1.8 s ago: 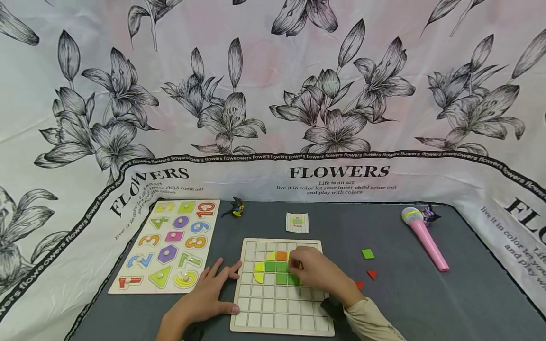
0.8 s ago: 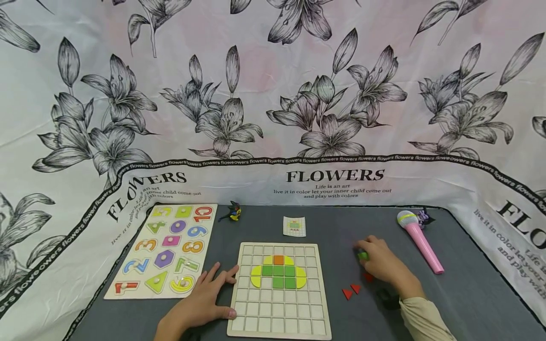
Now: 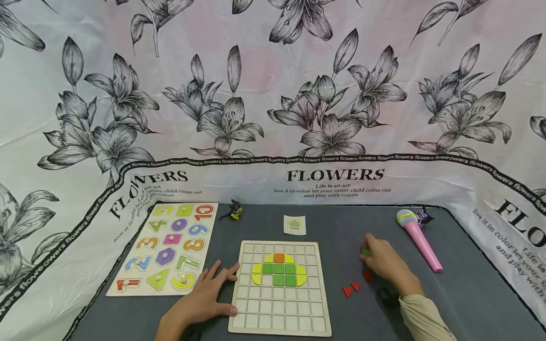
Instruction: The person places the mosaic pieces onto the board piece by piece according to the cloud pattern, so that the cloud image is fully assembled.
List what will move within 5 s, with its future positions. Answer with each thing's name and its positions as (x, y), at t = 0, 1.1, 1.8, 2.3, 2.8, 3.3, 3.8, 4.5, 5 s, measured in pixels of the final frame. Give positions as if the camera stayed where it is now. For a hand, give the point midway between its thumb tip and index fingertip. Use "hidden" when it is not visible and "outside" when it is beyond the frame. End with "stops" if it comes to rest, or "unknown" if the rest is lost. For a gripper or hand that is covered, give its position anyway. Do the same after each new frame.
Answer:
green square tile: (366, 253) (303, 256) (268, 279) stops
red triangle tile: (347, 292) (347, 292) (347, 292) (347, 292) (347, 292) (347, 292) (347, 292) (339, 297) (335, 295)
right hand: (365, 252) (306, 251) (273, 275) (271, 277) (273, 280) (306, 273) (346, 285) (340, 297) (337, 294)

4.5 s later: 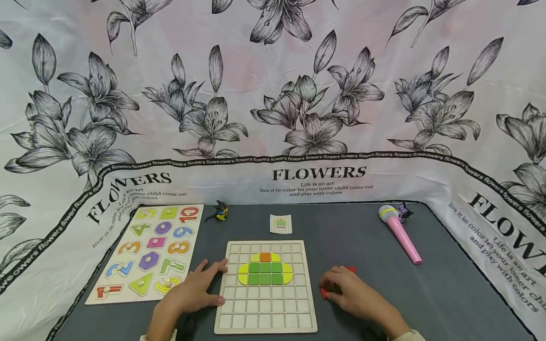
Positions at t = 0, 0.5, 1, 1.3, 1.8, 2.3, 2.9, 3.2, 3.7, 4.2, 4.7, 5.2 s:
red triangle tile: (324, 293) (321, 291) (295, 280) (276, 281) (254, 291) stops
right hand: (325, 292) (323, 289) (299, 277) (280, 277) (259, 286) (258, 287) (259, 289) (263, 285) (290, 271) (325, 269) (339, 280) (341, 277)

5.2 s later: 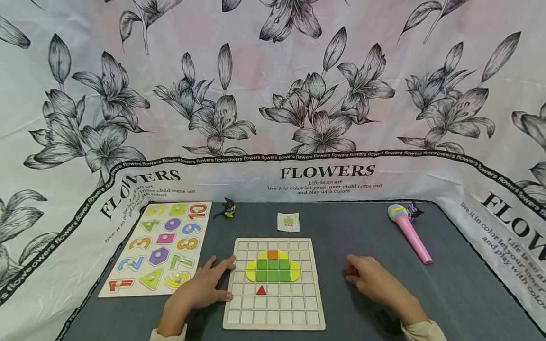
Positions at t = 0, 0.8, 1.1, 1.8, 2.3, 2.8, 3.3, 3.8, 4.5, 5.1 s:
red triangle tile: (349, 278) (307, 274) (287, 281) (271, 291) stops
red triangle tile: (360, 269) (360, 269) (360, 269) (360, 269) (360, 269) (360, 269) (360, 269) (360, 269) (359, 267) (329, 264)
right hand: (349, 276) (311, 270) (292, 277) (275, 285) (277, 286) (301, 276) (347, 263) (368, 267) (357, 269) (330, 263)

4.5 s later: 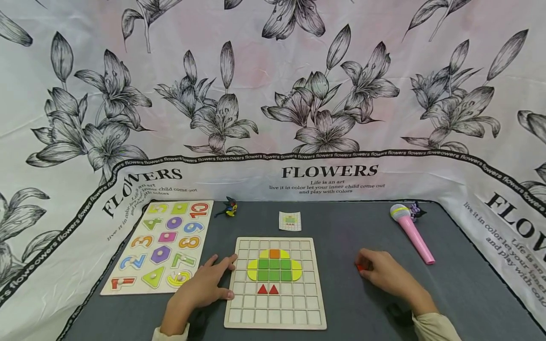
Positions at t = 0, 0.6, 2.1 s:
red triangle tile: (361, 267) (331, 263) (285, 290)
right hand: (359, 269) (332, 263) (288, 286)

